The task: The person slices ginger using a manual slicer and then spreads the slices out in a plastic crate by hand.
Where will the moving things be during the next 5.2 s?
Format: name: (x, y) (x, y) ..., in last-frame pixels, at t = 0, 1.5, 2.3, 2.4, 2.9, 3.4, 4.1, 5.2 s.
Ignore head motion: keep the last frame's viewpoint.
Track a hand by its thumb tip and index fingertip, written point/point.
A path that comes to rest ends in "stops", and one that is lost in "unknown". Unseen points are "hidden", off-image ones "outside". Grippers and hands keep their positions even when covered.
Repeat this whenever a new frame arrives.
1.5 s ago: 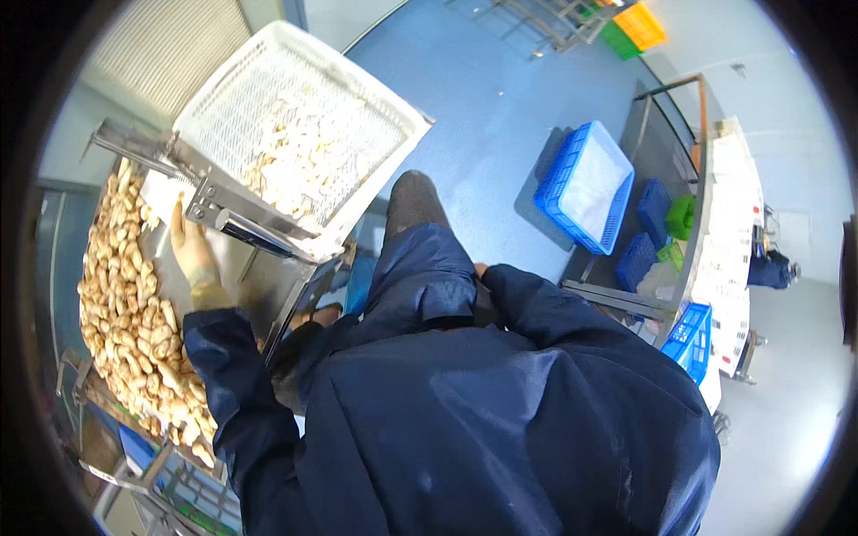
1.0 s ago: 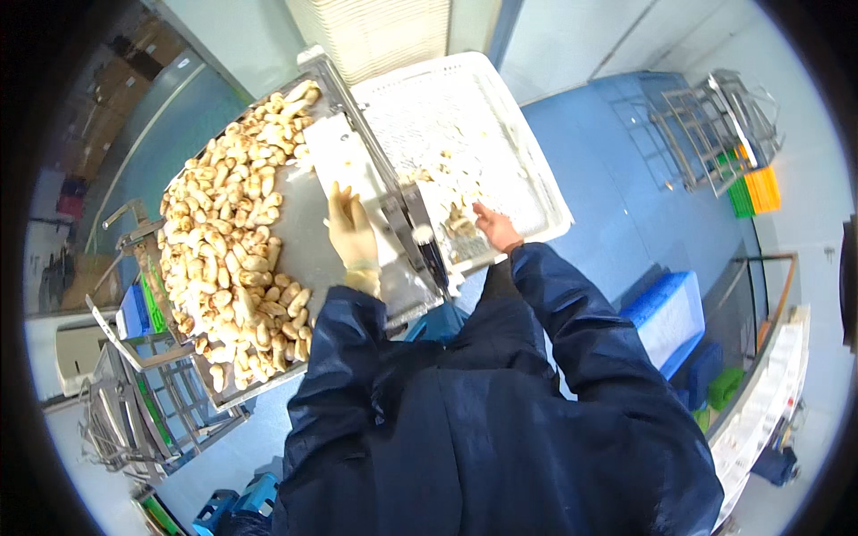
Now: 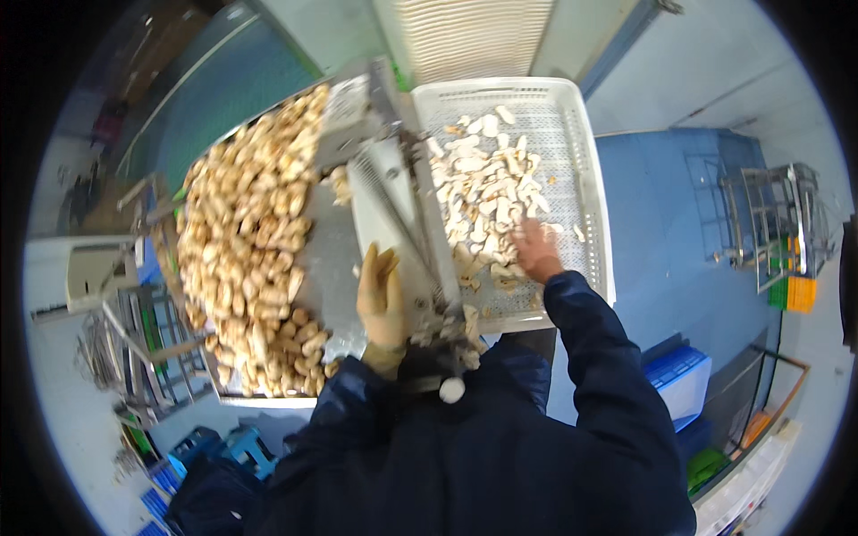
pile of pale ginger slices: (488, 201) (446, 284) stops
pale ginger piece: hidden (427, 222) (433, 216) (432, 214) (440, 215) (430, 204) hidden hidden
pale ginger piece: hidden hidden hidden hidden hidden hidden (286, 300) (429, 217)
left hand: (394, 271)/(378, 245) (419, 213)/(425, 201) (441, 222)/(438, 206) (440, 228)/(439, 210) (433, 221)/(436, 203) (433, 210)/(436, 193) (296, 317)/(279, 305) (436, 229)/(438, 222)
right hand: (517, 254)/(509, 229) (454, 338)/(451, 343) (466, 335)/(464, 354) (468, 329)/(463, 350) (465, 346)/(464, 359) (468, 332)/(464, 344) (465, 336)/(462, 353) (464, 331)/(463, 352)

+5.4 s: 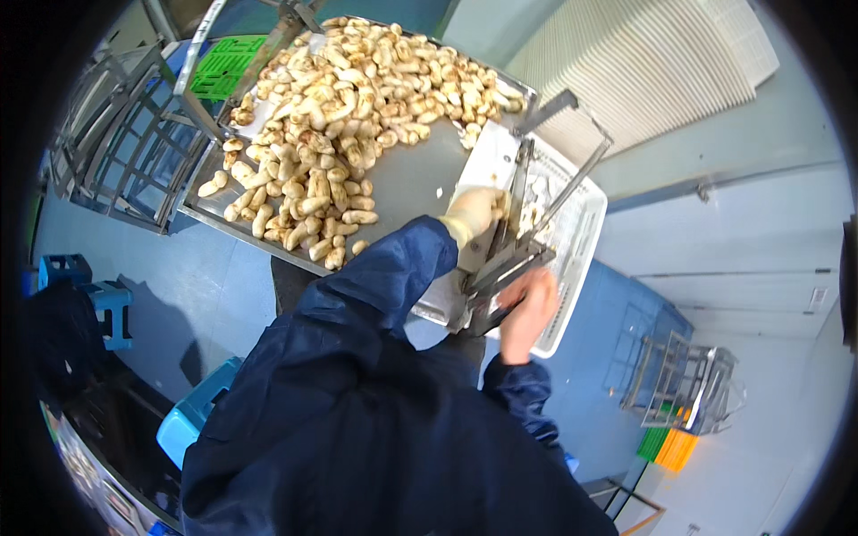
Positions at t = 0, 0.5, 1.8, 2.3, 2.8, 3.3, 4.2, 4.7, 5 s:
pale ginger piece: hidden hidden hidden (416, 126) (493, 205) (500, 206) stops
left hand: (499, 214)/(507, 204) (504, 210)/(514, 203) (502, 200)/(503, 186) (408, 136)/(409, 135) (500, 195)/(498, 199) (502, 198)/(505, 200) (500, 214)/(505, 205) (501, 216)/(511, 208) (501, 213)/(508, 200)
right hand: (539, 272)/(521, 289) (527, 280)/(513, 291) (500, 288)/(490, 300) (503, 288)/(492, 303) (514, 281)/(504, 294) (524, 276)/(513, 292) (531, 275)/(515, 291) (514, 290)/(502, 302) (517, 287)/(503, 299)

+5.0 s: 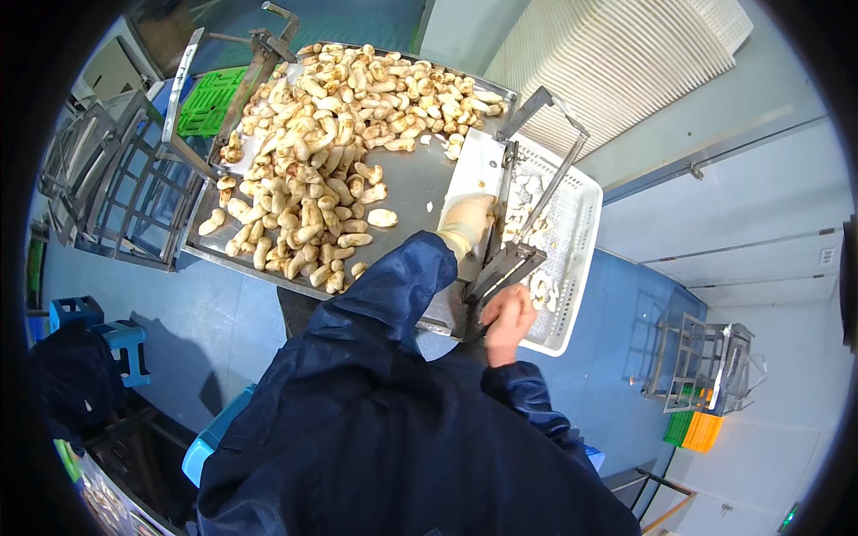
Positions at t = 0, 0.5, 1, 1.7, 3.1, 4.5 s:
pale ginger piece: (491, 210) (505, 194) hidden hidden hidden hidden
pale ginger piece: (382, 217) (382, 217) (475, 208) (486, 196) (490, 201) (488, 193)
left hand: (489, 217)/(494, 203) (493, 202)/(499, 194) (466, 211)/(476, 203) (484, 202)/(488, 188) stops
right hand: (509, 288)/(497, 303) (504, 291)/(494, 305) (504, 286)/(495, 297) (507, 283)/(498, 299) (517, 271)/(506, 291) (497, 290)/(490, 307)

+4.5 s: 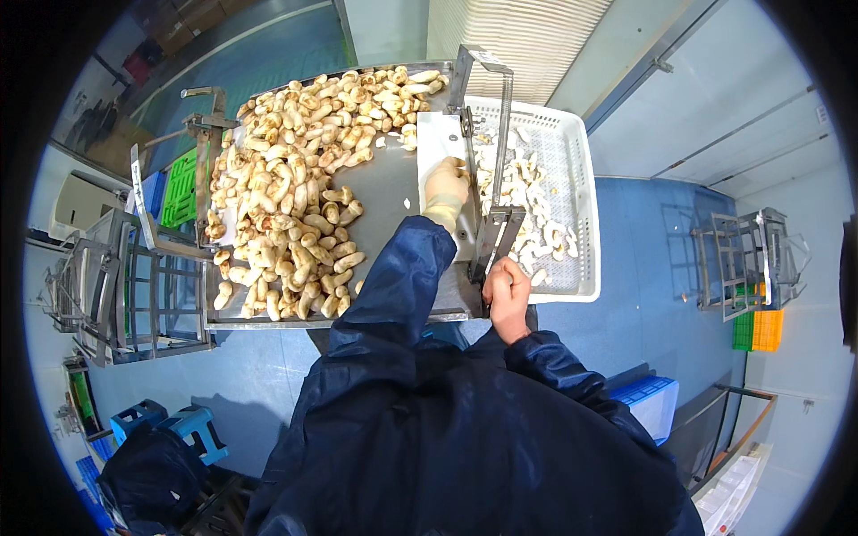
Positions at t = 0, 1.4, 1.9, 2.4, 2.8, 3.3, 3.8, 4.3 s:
pale ginger piece: hidden (460, 178) (467, 185) (477, 182) (478, 182) (475, 183) (475, 182) (478, 162)
left hand: (466, 173)/(462, 167) (459, 185)/(462, 165) (470, 189)/(470, 176) (475, 189)/(474, 175) (475, 187)/(478, 177) (479, 182)/(483, 184) (465, 181)/(471, 183) (478, 168)/(479, 156)
right hand: (495, 261)/(495, 279) (496, 256)/(490, 267) (520, 225)/(513, 250) (510, 253)/(504, 273) (511, 255)/(505, 276) (517, 242)/(509, 263) (513, 231)/(506, 255) (504, 258)/(500, 276)

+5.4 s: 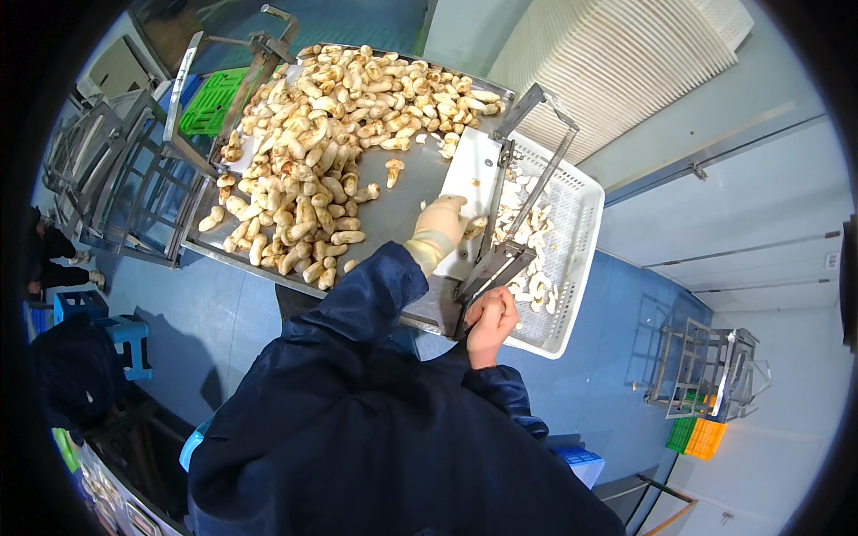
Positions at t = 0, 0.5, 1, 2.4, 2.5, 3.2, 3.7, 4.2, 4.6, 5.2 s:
pale ginger piece: (473, 226) (482, 205) (481, 209) (483, 206) (488, 203) hidden hidden hidden hidden hidden
pale ginger piece: (393, 172) (393, 172) (393, 172) (393, 172) (393, 172) (364, 167) (371, 152) (437, 171) (477, 215) (476, 215)
left hand: (460, 216)/(464, 198) (485, 207)/(485, 200) (486, 210)/(490, 202) (487, 211)/(490, 205) (487, 206)/(489, 200) (413, 182)/(413, 174) (403, 170)/(403, 161) (464, 181)/(462, 172) (482, 214)/(489, 213) (477, 220)/(486, 214)
right hand: (491, 290)/(482, 303) (501, 283)/(492, 300) (499, 291)/(487, 304) (510, 279)/(498, 294) (495, 290)/(485, 302) (509, 285)/(495, 304) (510, 282)/(502, 300) (505, 288)/(496, 307) (506, 280)/(493, 296) (513, 278)/(498, 294)

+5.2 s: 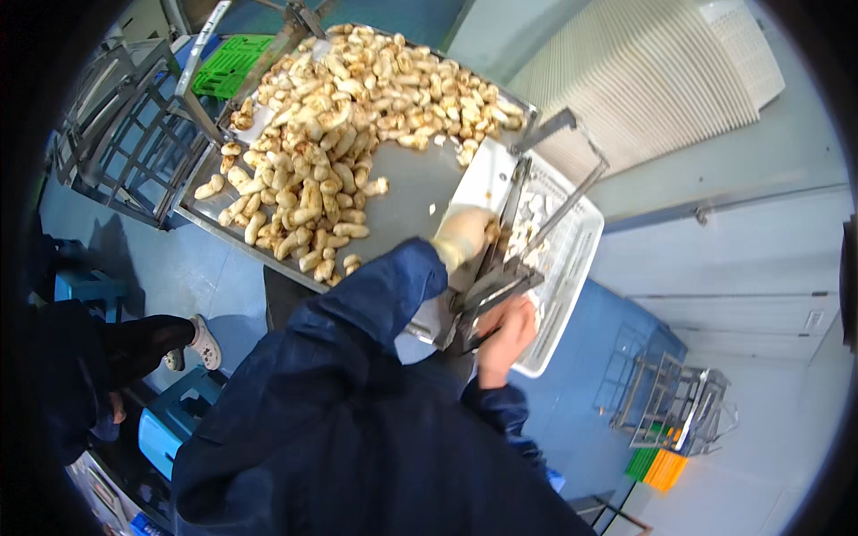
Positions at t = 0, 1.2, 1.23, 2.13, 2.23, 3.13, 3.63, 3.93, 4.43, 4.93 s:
pale ginger piece: (375, 186) (375, 186) (375, 186) (375, 186) (375, 186) (438, 185) (493, 222) (489, 227) (493, 224) (502, 229)
left hand: (487, 232)/(496, 228) (487, 233)/(494, 222) (489, 234)/(496, 223) (493, 229)/(493, 223) (497, 222)/(496, 217) (438, 191)/(443, 180) (497, 218)/(497, 212) (484, 231)/(498, 218) (493, 235)/(502, 224) (498, 238)/(509, 227)
right hand: (520, 299)/(503, 312) (525, 291)/(504, 305) (527, 293)/(507, 305) (484, 300)/(474, 305) (481, 296)/(472, 305) (480, 300)/(471, 310) (497, 296)/(484, 312) (509, 294)/(495, 307) (517, 298)/(504, 306) (503, 309)/(488, 321)

